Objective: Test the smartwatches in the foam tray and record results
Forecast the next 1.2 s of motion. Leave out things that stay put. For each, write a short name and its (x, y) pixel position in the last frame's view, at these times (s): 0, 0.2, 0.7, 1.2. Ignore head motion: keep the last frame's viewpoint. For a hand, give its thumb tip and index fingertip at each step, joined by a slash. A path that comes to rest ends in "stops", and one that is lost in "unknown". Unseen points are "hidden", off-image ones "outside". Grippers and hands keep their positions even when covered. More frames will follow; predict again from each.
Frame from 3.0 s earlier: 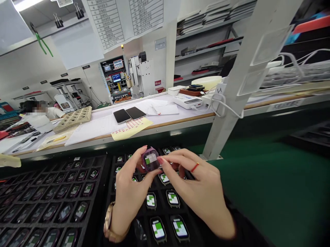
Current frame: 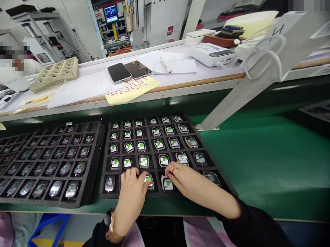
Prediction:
white smartwatch: (148, 182) (149, 183) (146, 172) (135, 116)
white smartwatch: (168, 184) (168, 185) (169, 159) (164, 116)
left hand: (146, 180)/(148, 175) (146, 178)/(150, 179) (141, 160)/(145, 162) (131, 118)/(133, 107)
right hand: (170, 173)/(169, 180) (170, 176)/(167, 182) (167, 149)/(162, 156) (161, 111)/(150, 113)

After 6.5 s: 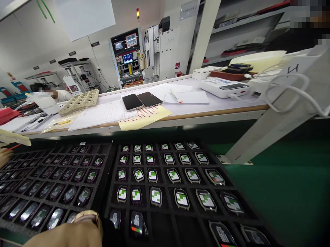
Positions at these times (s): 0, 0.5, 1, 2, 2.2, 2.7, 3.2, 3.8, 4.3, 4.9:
white smartwatch: hidden hidden (170, 157) (175, 153) (174, 154) (173, 154) (170, 154) (172, 153) stops

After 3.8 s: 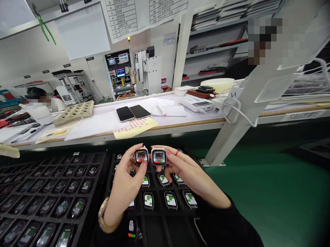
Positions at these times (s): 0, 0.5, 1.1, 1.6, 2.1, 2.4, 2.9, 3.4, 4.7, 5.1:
white smartwatch: (159, 156) (160, 156) (160, 156) (169, 151) (195, 138) (197, 139) (197, 139) (192, 140) stops
right hand: (163, 150)/(151, 147) (164, 150)/(152, 147) (165, 150)/(153, 146) (174, 144)/(161, 141) (204, 132)/(190, 128) (208, 133)/(190, 127) (209, 133)/(189, 128) (204, 134)/(184, 130) stops

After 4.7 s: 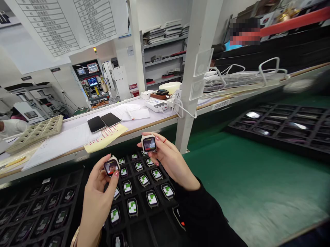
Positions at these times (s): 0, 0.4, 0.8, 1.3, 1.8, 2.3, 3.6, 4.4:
white smartwatch: (111, 167) (111, 166) (111, 166) (112, 166) (111, 167) (111, 167) (112, 168) (74, 173)
white smartwatch: (149, 143) (149, 144) (149, 144) (146, 146) (134, 154) (131, 158) (131, 159) (134, 160)
left hand: (118, 170)/(110, 156) (118, 170)/(110, 156) (118, 170)/(110, 156) (118, 170)/(110, 156) (117, 171)/(109, 156) (116, 171)/(109, 157) (117, 173)/(111, 157) (85, 173)/(67, 161)
right hand: (154, 137)/(142, 135) (153, 137)/(143, 135) (153, 137)/(143, 135) (151, 139)/(140, 136) (139, 148)/(129, 145) (134, 152)/(124, 148) (133, 152)/(125, 149) (136, 153)/(129, 150)

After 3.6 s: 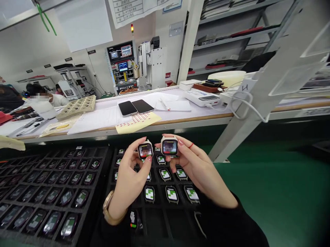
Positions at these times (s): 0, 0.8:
white smartwatch: (145, 150) (111, 145)
left hand: (151, 156)/(145, 139) (121, 147)/(105, 132)

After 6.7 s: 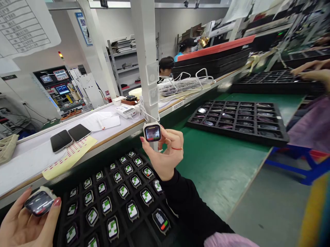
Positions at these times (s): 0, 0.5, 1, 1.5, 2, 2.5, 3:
white smartwatch: hidden hidden (43, 201) (38, 204) (38, 206) (46, 207) (68, 203)
white smartwatch: (153, 132) (153, 133) (144, 135) (119, 152) (131, 144) (132, 167) (134, 212)
right hand: (143, 137)/(157, 132) (143, 137)/(157, 132) (138, 138)/(149, 133) (119, 156)/(124, 147) (131, 151)/(136, 138) unknown

